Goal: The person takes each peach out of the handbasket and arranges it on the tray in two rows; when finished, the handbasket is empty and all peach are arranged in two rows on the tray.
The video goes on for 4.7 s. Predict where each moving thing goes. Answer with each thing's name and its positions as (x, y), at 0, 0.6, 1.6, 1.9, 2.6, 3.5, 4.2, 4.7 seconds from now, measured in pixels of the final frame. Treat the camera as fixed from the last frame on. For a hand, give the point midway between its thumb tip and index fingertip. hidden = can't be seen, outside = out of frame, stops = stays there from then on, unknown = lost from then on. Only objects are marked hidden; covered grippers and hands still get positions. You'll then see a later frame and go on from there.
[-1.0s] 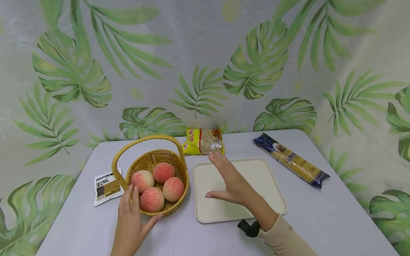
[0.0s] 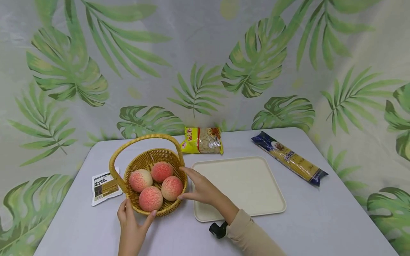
pink and yellow peach: (172, 188) (172, 188) (171, 189) (172, 185) (205, 166) (214, 169) stops
right hand: (182, 181) (174, 182) (171, 187) (172, 183) (207, 165) (215, 166) (205, 160) (171, 176)

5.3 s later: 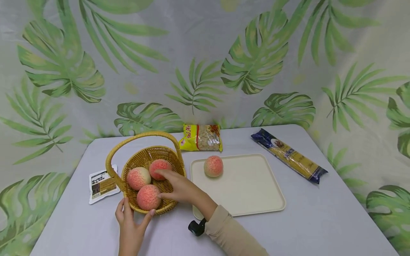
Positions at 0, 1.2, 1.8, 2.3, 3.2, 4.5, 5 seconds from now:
pink and yellow peach: (149, 197) (149, 197) (149, 194) (162, 179) (241, 162) stops
right hand: (160, 183) (150, 193) (152, 192) (166, 176) (243, 159) (195, 162) (168, 171)

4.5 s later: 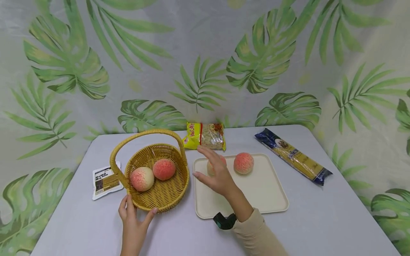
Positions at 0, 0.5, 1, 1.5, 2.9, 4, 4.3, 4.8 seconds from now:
pink and yellow peach: (164, 169) (164, 169) (164, 169) (164, 169) (162, 169) (216, 181) (221, 189) (221, 192)
right hand: (199, 160) (171, 169) (166, 167) (163, 166) (161, 166) (215, 179) (220, 188) (220, 189)

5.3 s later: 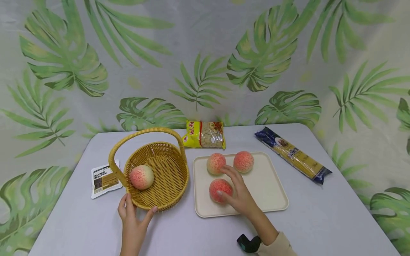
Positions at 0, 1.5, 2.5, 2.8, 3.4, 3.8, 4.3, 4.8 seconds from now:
pink and yellow peach: (142, 177) (142, 177) (143, 179) (143, 181) (148, 183) (155, 176) (209, 166) (247, 182)
right hand: (221, 180) (152, 172) (144, 179) (147, 177) (150, 179) (156, 173) (211, 166) (249, 180)

